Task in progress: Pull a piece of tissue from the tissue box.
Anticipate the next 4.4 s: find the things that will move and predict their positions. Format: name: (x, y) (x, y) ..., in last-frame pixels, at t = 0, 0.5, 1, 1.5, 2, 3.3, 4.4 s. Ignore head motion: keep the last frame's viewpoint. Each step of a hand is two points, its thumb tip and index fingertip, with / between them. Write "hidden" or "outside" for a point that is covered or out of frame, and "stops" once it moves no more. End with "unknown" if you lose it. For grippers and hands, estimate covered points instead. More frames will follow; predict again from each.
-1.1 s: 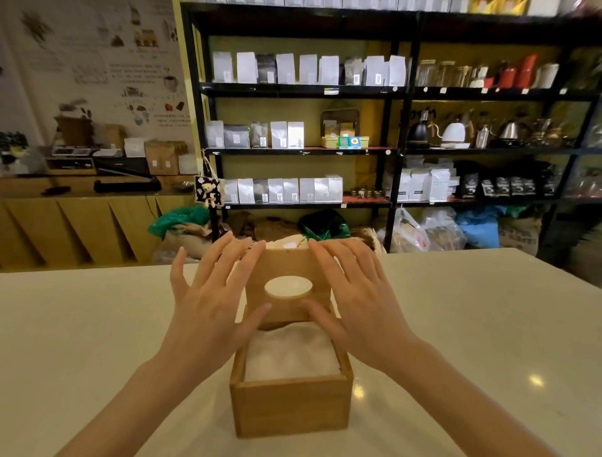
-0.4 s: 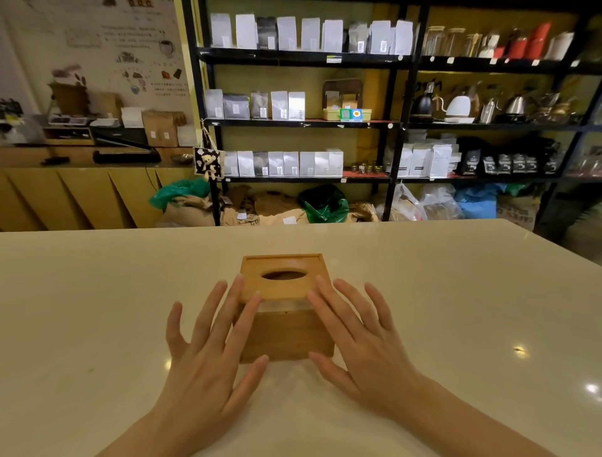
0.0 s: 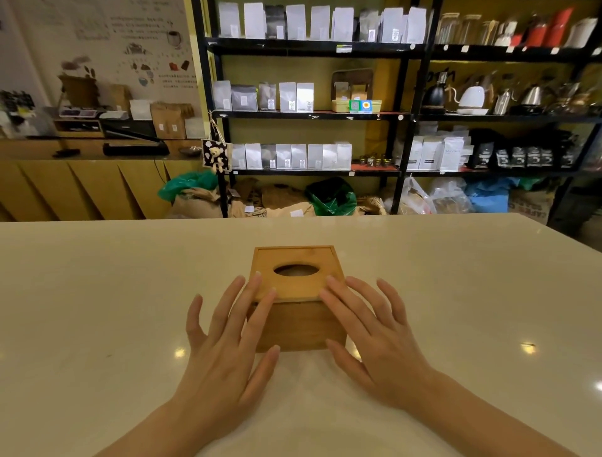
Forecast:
left hand: (276, 336)/(270, 287) (276, 334)/(273, 298) (286, 270)/(292, 240) (295, 284)/(286, 240) (291, 277)/(286, 236) (297, 254)/(289, 234) (262, 208)/(256, 182)
right hand: (327, 331)/(324, 284) (331, 325)/(323, 287) (297, 258)/(287, 256) (281, 279)/(277, 283) (279, 279)/(278, 286) (288, 270)/(281, 218) (362, 211)/(379, 182)

